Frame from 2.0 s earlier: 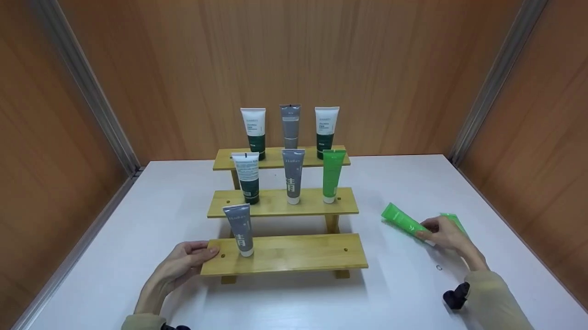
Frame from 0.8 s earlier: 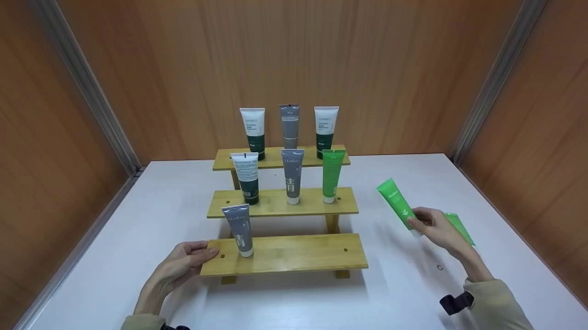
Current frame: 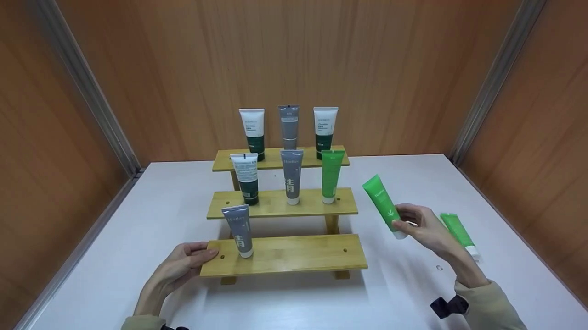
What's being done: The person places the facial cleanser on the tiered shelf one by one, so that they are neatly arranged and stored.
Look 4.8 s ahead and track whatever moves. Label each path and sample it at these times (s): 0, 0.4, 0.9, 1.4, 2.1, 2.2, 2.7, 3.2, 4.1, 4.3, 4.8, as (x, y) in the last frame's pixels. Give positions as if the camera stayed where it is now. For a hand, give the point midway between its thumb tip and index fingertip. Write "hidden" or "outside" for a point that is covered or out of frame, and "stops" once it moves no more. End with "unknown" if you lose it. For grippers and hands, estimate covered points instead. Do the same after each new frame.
green cleanser tube with white cap: (386, 207) (370, 208) (348, 214) (328, 221) (304, 224) (301, 225) (293, 227) stops
right hand: (386, 216) (370, 216) (343, 222) (323, 229) (296, 230) (294, 231) (286, 232) (284, 234) (326, 227) (360, 217) (427, 217)

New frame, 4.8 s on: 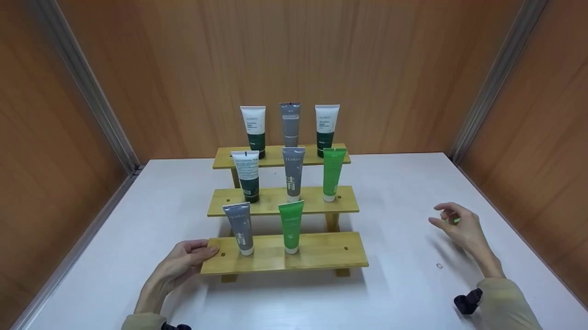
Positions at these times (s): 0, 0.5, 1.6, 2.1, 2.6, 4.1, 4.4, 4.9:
green cleanser tube with white cap: (457, 223) (459, 234) (457, 233) (457, 230) (457, 224) (428, 210) (419, 210) (397, 213)
right hand: (428, 216) (452, 228) (460, 235) (460, 234) (460, 230) (418, 217) (408, 217) (382, 220)

